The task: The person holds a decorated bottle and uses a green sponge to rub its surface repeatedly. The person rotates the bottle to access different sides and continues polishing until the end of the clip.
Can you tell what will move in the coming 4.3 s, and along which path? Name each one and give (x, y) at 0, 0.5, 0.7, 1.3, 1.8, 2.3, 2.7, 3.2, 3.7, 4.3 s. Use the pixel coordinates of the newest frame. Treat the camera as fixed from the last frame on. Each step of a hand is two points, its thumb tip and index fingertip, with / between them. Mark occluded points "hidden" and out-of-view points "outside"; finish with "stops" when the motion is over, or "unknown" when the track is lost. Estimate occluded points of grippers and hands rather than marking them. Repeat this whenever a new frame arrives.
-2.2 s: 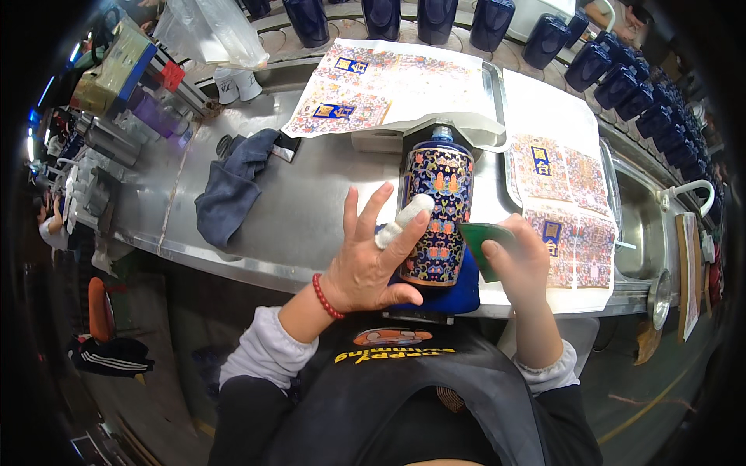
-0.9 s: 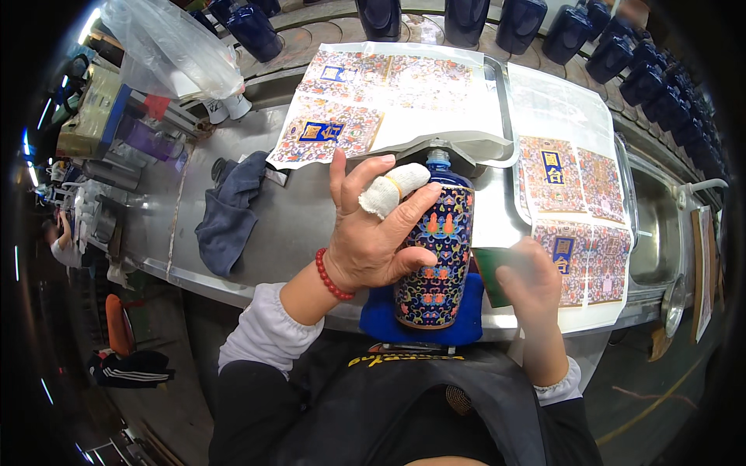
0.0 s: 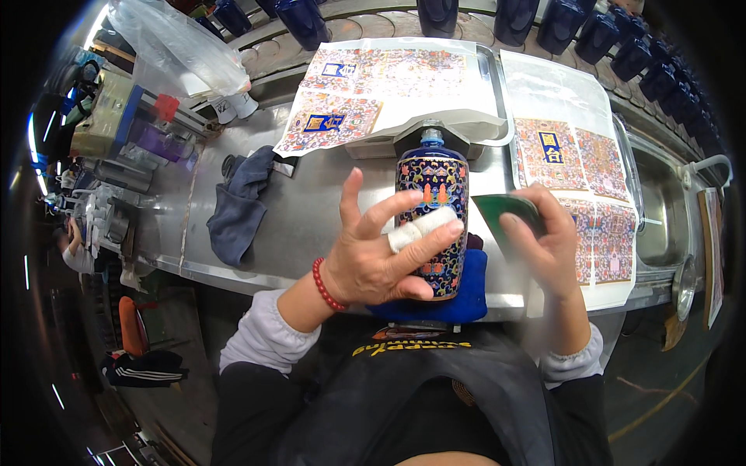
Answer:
flat green scraper: (504, 217) (496, 192) hidden hidden hidden hidden hidden hidden hidden (463, 181)
left hand: (436, 298)/(451, 228) (427, 253)/(422, 185) (432, 254)/(427, 190) (430, 251)/(425, 184) (430, 248)/(425, 183) (441, 255)/(437, 189) (442, 255)/(433, 191) (443, 249)/(432, 179) (438, 252)/(428, 175) (422, 247)/(414, 162)
right hand: (505, 214)/(506, 203) (494, 203)/(488, 174) (491, 210)/(468, 173) (481, 211)/(448, 177) (476, 210)/(448, 181) (486, 209)/(450, 171) (481, 205)/(449, 169) (484, 213)/(455, 170) (487, 209)/(456, 169) (477, 211)/(473, 188)

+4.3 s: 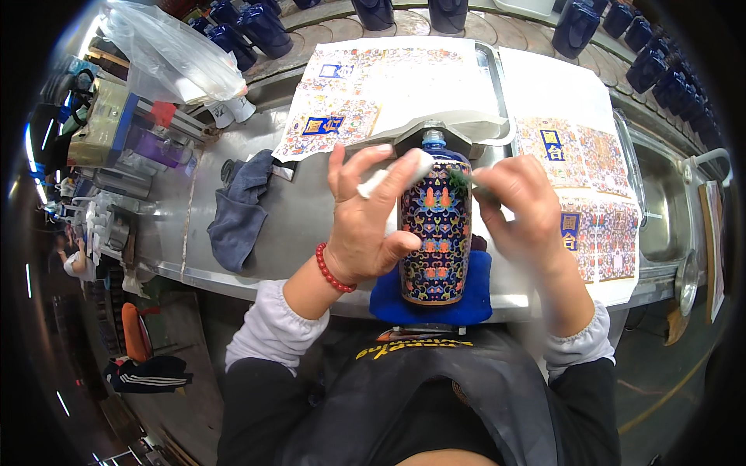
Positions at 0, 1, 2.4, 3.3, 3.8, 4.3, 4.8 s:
decorated blue bottle: (435, 225) (435, 224) (433, 222) (434, 228) (432, 215) (330, 347) (231, 375)
flat green scraper: (466, 183) (483, 195) (459, 261) (496, 276) (480, 299) (457, 328) (274, 315)
left hand: (426, 252)/(416, 165) (435, 303)/(395, 228) (435, 301)/(417, 225) (373, 230)/(383, 200) (443, 130)/(448, 139) (217, 323)/(240, 282) (224, 379)/(219, 379)
right hand: (481, 213)/(477, 190) (474, 231)/(467, 209) (480, 263)/(470, 247) (490, 286)/(492, 272) (478, 302)/(477, 276) (426, 314)/(443, 294) (282, 313)/(235, 303)

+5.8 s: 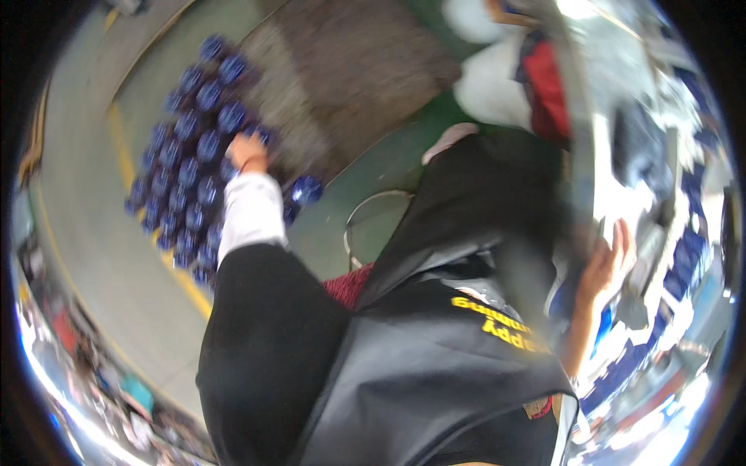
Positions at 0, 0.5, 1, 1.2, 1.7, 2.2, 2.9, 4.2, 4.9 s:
plain dark blue bottle: hidden (719, 244) (684, 203) (682, 217) (678, 234) (683, 304) (614, 330) (618, 318) (615, 313)
left hand: (257, 135)/(247, 139) (339, 136)/(327, 123) (543, 215)/(541, 206) (600, 236)/(600, 224) (652, 271)/(657, 267) (681, 319)/(710, 289) (643, 320)/(631, 325) (640, 306)/(630, 309) (641, 295)/(627, 292)
right hand: (604, 241)/(615, 220) (672, 303)/(681, 294) (704, 206)/(703, 213) (701, 225)/(699, 229) (697, 243)/(694, 245) (693, 326)/(696, 321) (634, 331)/(633, 306) (605, 328)/(608, 319) (600, 334)/(605, 327)

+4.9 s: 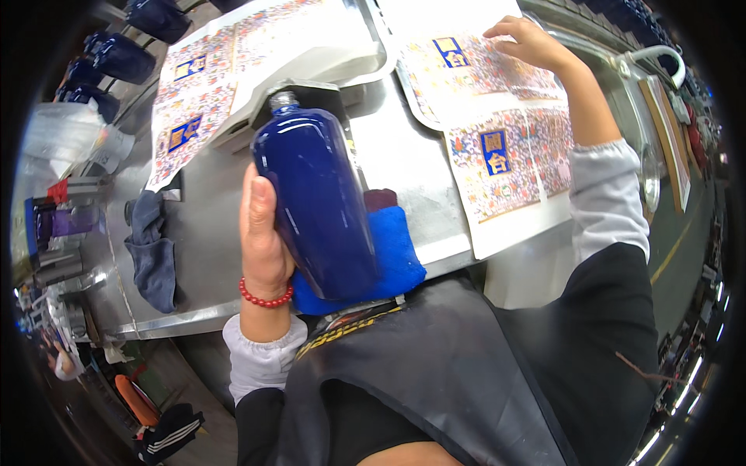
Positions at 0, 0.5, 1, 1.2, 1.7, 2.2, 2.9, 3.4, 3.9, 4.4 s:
plain dark blue bottle: (315, 198) (294, 171) stops
left hand: (248, 175)/(293, 153) (425, 258)/(411, 188) (467, 165)/(448, 141) (406, 189)/(413, 171) (205, 62)/(227, 42) (237, 52)/(271, 17) (243, 53)/(268, 25) (246, 57)/(273, 27) (218, 66)/(242, 24) (223, 95)/(239, 57)
right hand: (500, 49)/(489, 38) (533, 134)/(508, 109) (540, 133)/(519, 110) (532, 101)/(514, 84) (413, 0)/outside (359, 3)/(325, 0) (351, 16)/(326, 11) (362, 22)/(335, 18) (449, 43)/(439, 17) (452, 47)/(452, 35)

